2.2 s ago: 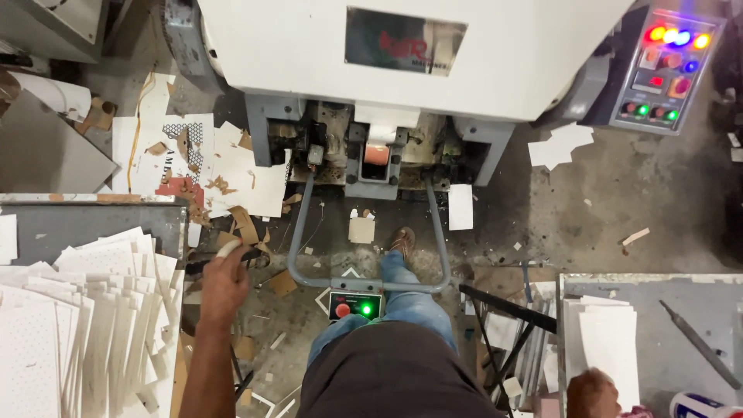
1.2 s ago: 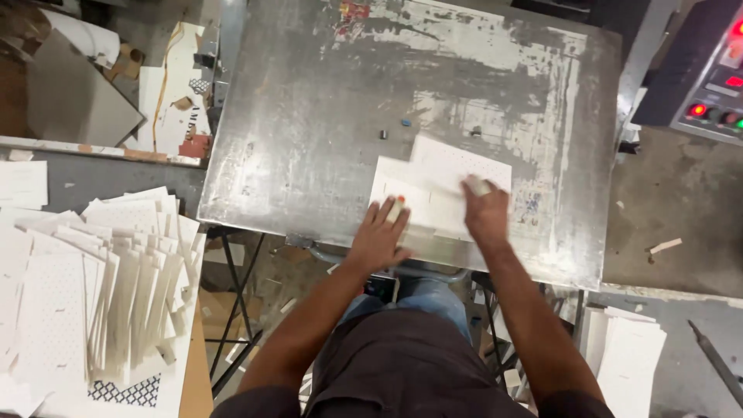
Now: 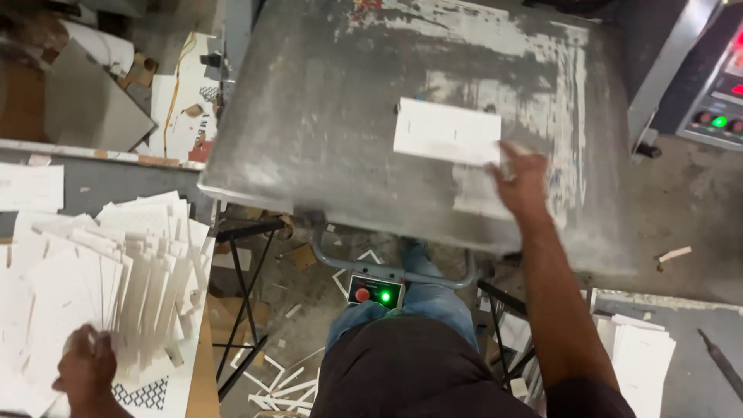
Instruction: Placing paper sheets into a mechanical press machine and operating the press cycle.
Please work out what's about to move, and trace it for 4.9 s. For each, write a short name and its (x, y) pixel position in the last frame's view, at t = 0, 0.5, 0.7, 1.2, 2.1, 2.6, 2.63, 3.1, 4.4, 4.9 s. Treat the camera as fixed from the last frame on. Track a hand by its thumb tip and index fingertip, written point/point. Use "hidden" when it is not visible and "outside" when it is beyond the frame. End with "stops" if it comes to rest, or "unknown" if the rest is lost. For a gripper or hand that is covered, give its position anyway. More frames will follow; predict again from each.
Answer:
white dotted paper sheet: (447, 132) hidden hidden hidden (452, 146) (401, 232) (398, 235) (281, 239) (65, 307) (65, 307)
white dotted paper sheet: (641, 372) (641, 372) (657, 376) (667, 382) (666, 202) (450, 156) (448, 157) (439, 153) hidden hidden
white dotted paper sheet: hidden hidden hidden hidden hidden (642, 352) (642, 352) (642, 352) (645, 369) (636, 368)
left hand: (92, 334)/(82, 330) (174, 288)/(160, 280) (236, 261)/(228, 248) (299, 248)/(296, 232) (446, 194)/(447, 161) (377, 256)/(391, 240) (373, 258)/(387, 242) (247, 255)/(256, 244) (203, 272)/(196, 257) (251, 249)/(248, 234)
right hand: (490, 172)/(500, 147) (594, 339)/(656, 352) (600, 374)/(632, 386) (622, 384)/(628, 395) (660, 242)/(661, 229) (456, 189)/(448, 173) (454, 189)/(445, 173) (447, 185)/(438, 168) (614, 377)/(618, 386) (596, 364)/(612, 372)

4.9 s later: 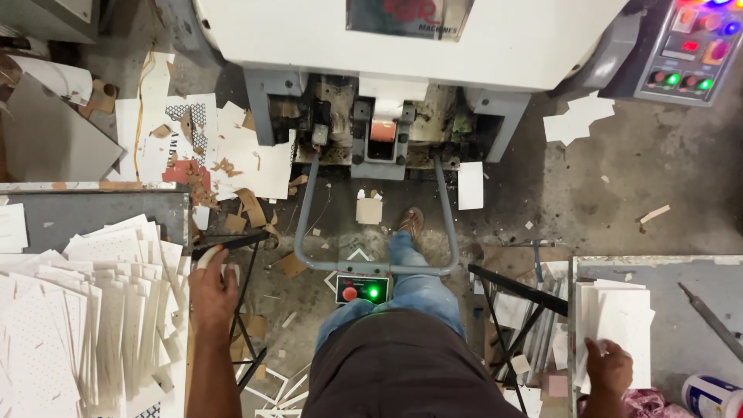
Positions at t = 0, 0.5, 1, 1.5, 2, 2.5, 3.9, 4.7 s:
white dotted paper sheet: hidden (426, 27) (406, 170) (342, 245) (35, 278) (13, 343) stops
white dotted paper sheet: (623, 337) (707, 256) (453, 136) (410, 149) (411, 152) (412, 28) hidden (407, 177)
white dotted paper sheet: hidden (613, 322) (613, 322) (613, 322) (613, 322) (613, 322) (614, 336) (465, 131)
left hand: (229, 264)/(224, 249) (356, 179)/(366, 161) (403, 231)/(394, 193) (318, 269)/(329, 251) (25, 347)/(24, 331) (63, 385)/(42, 374) (257, 246)/(259, 228) (402, 235)/(393, 197)
right hand: (587, 339)/(604, 345) (703, 302)/(688, 304) (467, 166)/(459, 151) (416, 175)/(407, 162) (396, 176)/(405, 147) (567, 174)/(578, 162) (582, 343)/(611, 331) (487, 171)/(479, 158)

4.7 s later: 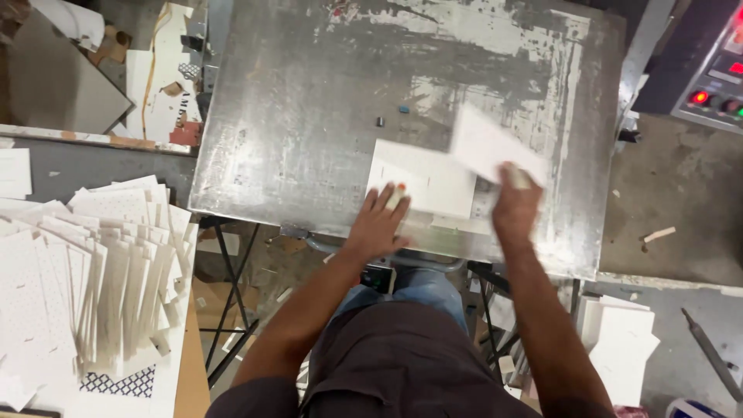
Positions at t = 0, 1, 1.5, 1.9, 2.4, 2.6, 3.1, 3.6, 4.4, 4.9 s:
white dotted paper sheet: (423, 179) (8, 263) (25, 308) (25, 308) (25, 308) (25, 308) (25, 308) (25, 308) hidden hidden
white dotted paper sheet: (497, 149) (430, 143) hidden hidden hidden hidden (439, 105) (394, 214) (30, 252) (19, 299)
white dotted paper sheet: (622, 354) (622, 354) (622, 354) (623, 363) (698, 351) (685, 312) (621, 116) (435, 156) (425, 149) (453, 31)
left hand: (410, 238)/(404, 197) (10, 318)/(11, 307) (51, 354)/(26, 341) (145, 275)/(138, 260) (219, 243)/(223, 224) (279, 215)/(286, 197) (431, 167)/(433, 131) (370, 252)/(381, 228) (13, 300)/(26, 294) (68, 333)/(39, 317)
right hand: (508, 183)/(501, 168) (420, 171)/(429, 139) (571, 225)/(603, 210) (587, 359)/(601, 364) (712, 378)/(709, 376) unknown

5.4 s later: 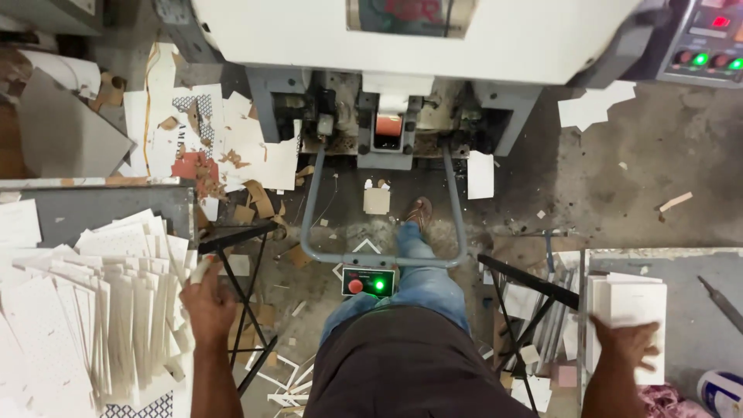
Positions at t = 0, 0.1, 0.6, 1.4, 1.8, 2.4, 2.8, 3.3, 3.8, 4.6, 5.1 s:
white dotted paper sheet: hidden hidden hidden (420, 126) (385, 223) (206, 244) (11, 346) (34, 338) stops
white dotted paper sheet: (637, 331) (638, 332) (628, 335) (574, 118) (421, 148) (408, 146) (408, 133) hidden hidden hidden (411, 152)
white dotted paper sheet: hidden hidden hidden hidden (625, 331) (625, 331) (625, 331) (625, 331) (635, 335) (698, 311) (499, 128)
left hand: (220, 285)/(219, 264) (238, 276)/(239, 255) (269, 252)/(271, 233) (421, 184)/(411, 145) (366, 261)/(374, 236) (178, 276)/(180, 264) (64, 375)/(23, 369) (164, 321)/(155, 305) (236, 280)/(237, 262) (314, 213)/(326, 194) (411, 212)/(399, 173)
right hand: (586, 312)/(656, 320) (592, 336)/(636, 341) (647, 351)/(645, 367) (595, 163)/(592, 151) (429, 182)/(422, 168) (420, 179)/(412, 160) (422, 161)/(427, 133) (587, 281)/(632, 275) (629, 343)/(629, 356) (694, 341)/(697, 353) (522, 171)/(512, 149)

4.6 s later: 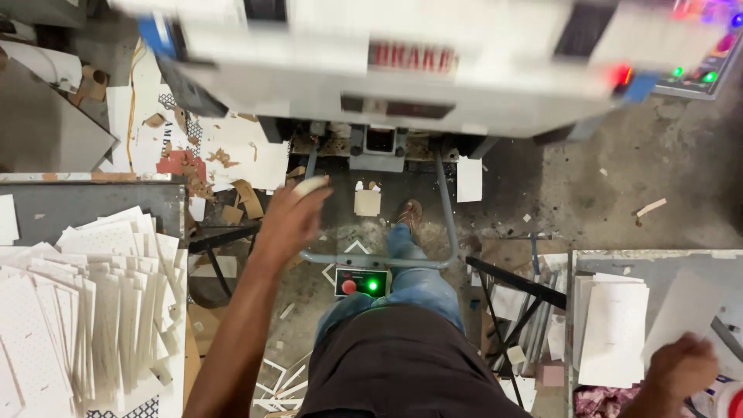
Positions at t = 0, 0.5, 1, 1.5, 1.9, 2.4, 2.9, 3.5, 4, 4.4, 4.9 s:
white dotted paper sheet: hidden (415, 150) (355, 227) (83, 256) (3, 362) (3, 362) (3, 362) (3, 362) (3, 362) hidden hidden
white dotted paper sheet: (691, 308) (505, 127) (409, 145) (406, 152) (407, 99) hidden hidden hidden (421, 147) (416, 150) (403, 231)
white dotted paper sheet: (613, 333) (613, 333) (613, 333) (613, 333) (613, 333) (613, 333) (622, 333) (614, 336) (625, 335) (619, 320) (707, 264)
left hand: (316, 210)/(328, 191) (411, 210)/(399, 171) (338, 264)/(347, 241) (81, 321)/(95, 302) (76, 366)/(26, 362) (226, 297)/(223, 277) (267, 282)/(270, 262) (297, 258)/(303, 241) (402, 196)/(412, 174) (412, 206)/(402, 170) (378, 248)/(390, 235)
right hand: (684, 338)/(686, 349) (521, 170)/(511, 148) (416, 177)/(406, 158) (395, 179)/(403, 148) (423, 122)/(431, 93) (564, 278)/(614, 269) (623, 362)/(623, 370) (615, 364)/(619, 376) (629, 360)/(631, 371) (594, 341)/(604, 362) (701, 287)/(698, 285)

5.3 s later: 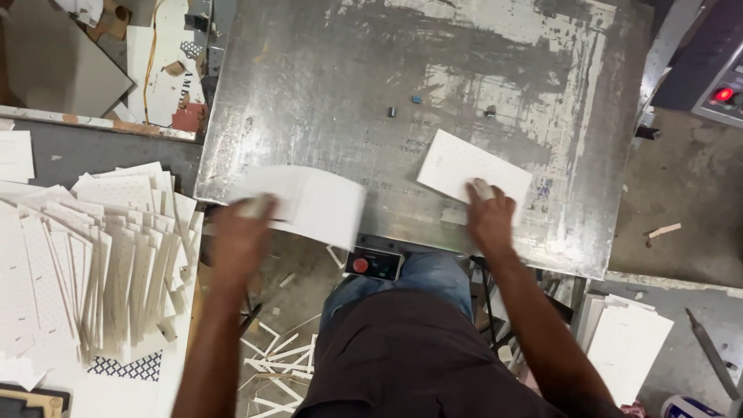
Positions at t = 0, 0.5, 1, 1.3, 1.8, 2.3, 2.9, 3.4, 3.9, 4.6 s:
white dotted paper sheet: (302, 203) (24, 286) (11, 285) (11, 285) (11, 285) (11, 285) hidden hidden hidden hidden
white dotted paper sheet: (475, 175) (421, 140) (420, 141) (427, 137) (429, 117) (425, 108) hidden hidden hidden (480, 132)
white dotted paper sheet: (627, 354) (627, 354) (627, 354) (627, 354) (627, 354) (627, 354) (627, 354) (627, 354) (627, 359) (654, 158)
left hand: (262, 222)/(270, 200) (70, 314)/(50, 320) (335, 281)/(341, 270) (370, 287)/(373, 273) (370, 287)/(371, 270) (373, 283)/(372, 272) (332, 272)/(330, 258) (295, 294)/(293, 282) (315, 262)/(310, 253) (453, 175)/(451, 131)
right hand: (479, 202)/(476, 183) (435, 172)/(427, 152) (435, 171)/(429, 143) (425, 158)/(435, 126) (415, 147)/(431, 117) (406, 126)/(436, 97) outside (563, 334)/(632, 347) (672, 417)/outside (654, 213)/(650, 196)

